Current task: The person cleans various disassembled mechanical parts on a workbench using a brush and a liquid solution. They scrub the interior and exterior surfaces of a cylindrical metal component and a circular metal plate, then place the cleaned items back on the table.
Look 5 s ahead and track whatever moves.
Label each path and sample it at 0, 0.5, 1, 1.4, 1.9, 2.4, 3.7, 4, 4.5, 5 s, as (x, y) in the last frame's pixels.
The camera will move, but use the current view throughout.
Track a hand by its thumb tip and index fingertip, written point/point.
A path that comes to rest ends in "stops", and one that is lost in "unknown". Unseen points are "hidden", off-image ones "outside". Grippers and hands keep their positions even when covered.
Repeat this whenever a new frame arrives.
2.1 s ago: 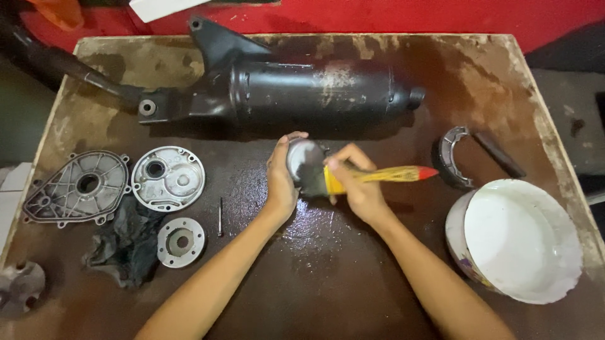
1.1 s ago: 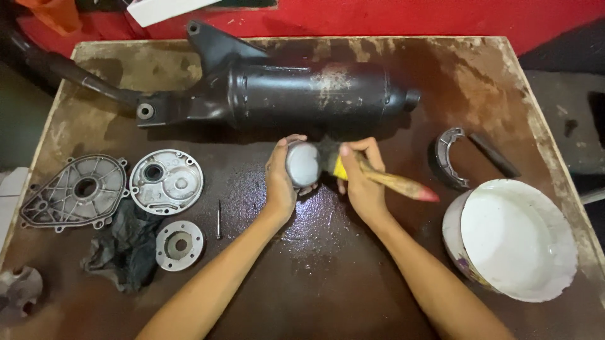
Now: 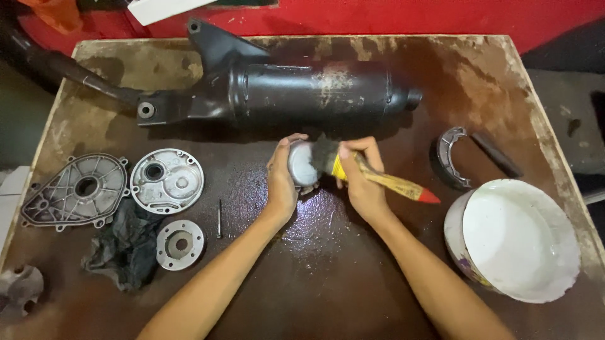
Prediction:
paintbrush with yellow ferrule and red tip: (374, 177) (373, 178) (372, 180) (366, 187) (366, 184) (369, 185) (374, 180) (367, 184) (371, 181) (371, 176)
right hand: (342, 150)/(344, 149) (342, 154)/(344, 153) (332, 162)/(333, 163) (336, 163)/(340, 163) (338, 158)/(337, 157) (342, 157)/(342, 155) (346, 151)/(347, 151) (336, 161)/(340, 160) (343, 152)/(345, 152) (344, 152)/(342, 153)

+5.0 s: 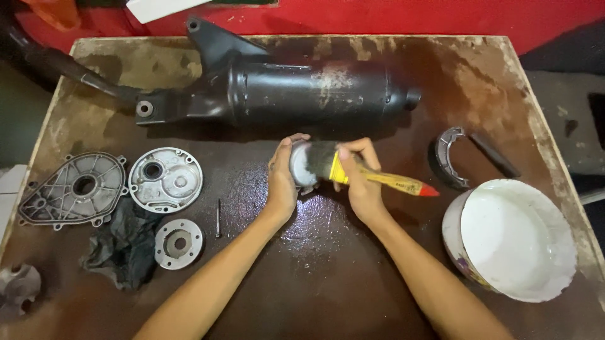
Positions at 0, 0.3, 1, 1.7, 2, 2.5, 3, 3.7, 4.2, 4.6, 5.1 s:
paintbrush with yellow ferrule and red tip: (371, 176) (366, 181) (374, 177) (368, 185) (370, 181) (373, 182) (375, 182) (131, 112) (150, 136) (220, 140) (312, 156)
cylindrical metal housing: (305, 165) (306, 164) (306, 166) (305, 166) (305, 166) (303, 165) (294, 166) (41, 138) (83, 135) (92, 121) (92, 121)
round silver cover plate with offset hole: (165, 180) (165, 180) (165, 180) (165, 180) (165, 180) (165, 180) (165, 180) (165, 180) (165, 180) (165, 180) (267, 154)
left hand: (285, 139)/(308, 139) (285, 139)/(307, 138) (286, 141)/(309, 139) (283, 142)/(307, 140) (281, 141)/(305, 141) (276, 141)/(304, 141) (279, 138)/(302, 135) (90, 119)/(52, 96) (149, 152)/(121, 106) (190, 178)/(159, 183) (264, 129)/(255, 132)
right hand: (344, 151)/(342, 152) (340, 155)/(340, 156) (338, 158)/(338, 161) (336, 162)/(338, 164) (331, 167)/(335, 171) (334, 167)/(338, 172) (341, 160)/(345, 161) (88, 122)/(103, 110) (118, 142)/(131, 131) (181, 149)/(191, 144) (274, 140)/(283, 130)

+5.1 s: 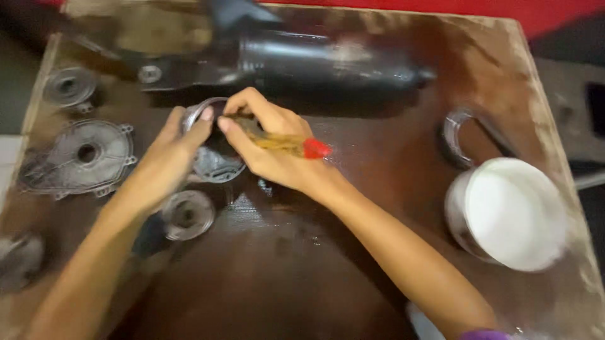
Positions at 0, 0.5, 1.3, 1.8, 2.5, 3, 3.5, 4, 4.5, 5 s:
paintbrush with yellow ferrule and red tip: (267, 141) (512, 149) (367, 122) (350, 148) (341, 161) (349, 151) (348, 145) (511, 168) (429, 155) (337, 124)
round silver cover plate with offset hole: (216, 142) (361, 130) (301, 134) (286, 139) (273, 139) (274, 135) (277, 133) (295, 123) (284, 132) (278, 137)
left hand: (212, 113)/(204, 117) (333, 109)/(349, 109) (267, 114)/(295, 108) (248, 120)/(259, 112) (228, 122)/(269, 111) (247, 122)/(280, 101) (255, 120)/(286, 102) (255, 101)/(293, 90) (249, 111)/(285, 104) (254, 120)/(281, 110)
right hand: (221, 125)/(231, 113) (458, 141)/(469, 145) (324, 97)/(333, 101) (315, 126)/(313, 129) (304, 142)/(309, 147) (310, 129)/(314, 128) (304, 130)/(309, 136) (460, 153)/(466, 155) (364, 124)/(370, 129) (297, 99)/(300, 109)

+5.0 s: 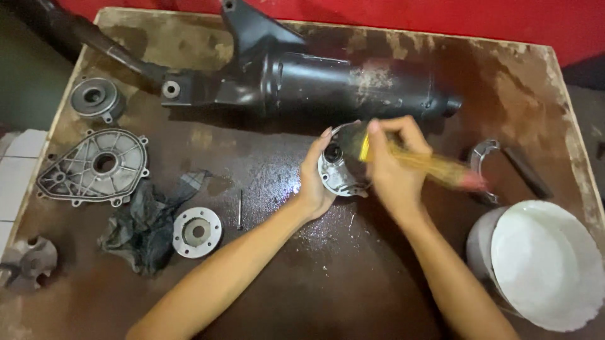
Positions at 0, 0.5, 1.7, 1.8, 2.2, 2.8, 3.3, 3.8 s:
paintbrush with yellow ferrule and red tip: (406, 158) (415, 169) (405, 186) (421, 170) (400, 181) (415, 170) (395, 178) (390, 180)
round silver cover plate with offset hole: (347, 161) (345, 161) (339, 162) (342, 158) (336, 158) (340, 158) (332, 152) (331, 152)
left hand: (322, 138)/(348, 133) (316, 142)/(340, 134) (308, 138)/(343, 128) (312, 139)/(349, 128) (305, 135)/(337, 127) (311, 134)/(345, 127) (303, 128)/(336, 118) (303, 132)/(333, 125)
right hand: (371, 127)/(370, 136) (365, 150)/(365, 153) (360, 166)/(374, 169) (387, 146)/(396, 155) (360, 160)/(370, 161) (396, 147)/(409, 157) (370, 165)/(385, 171) (369, 165)/(387, 173)

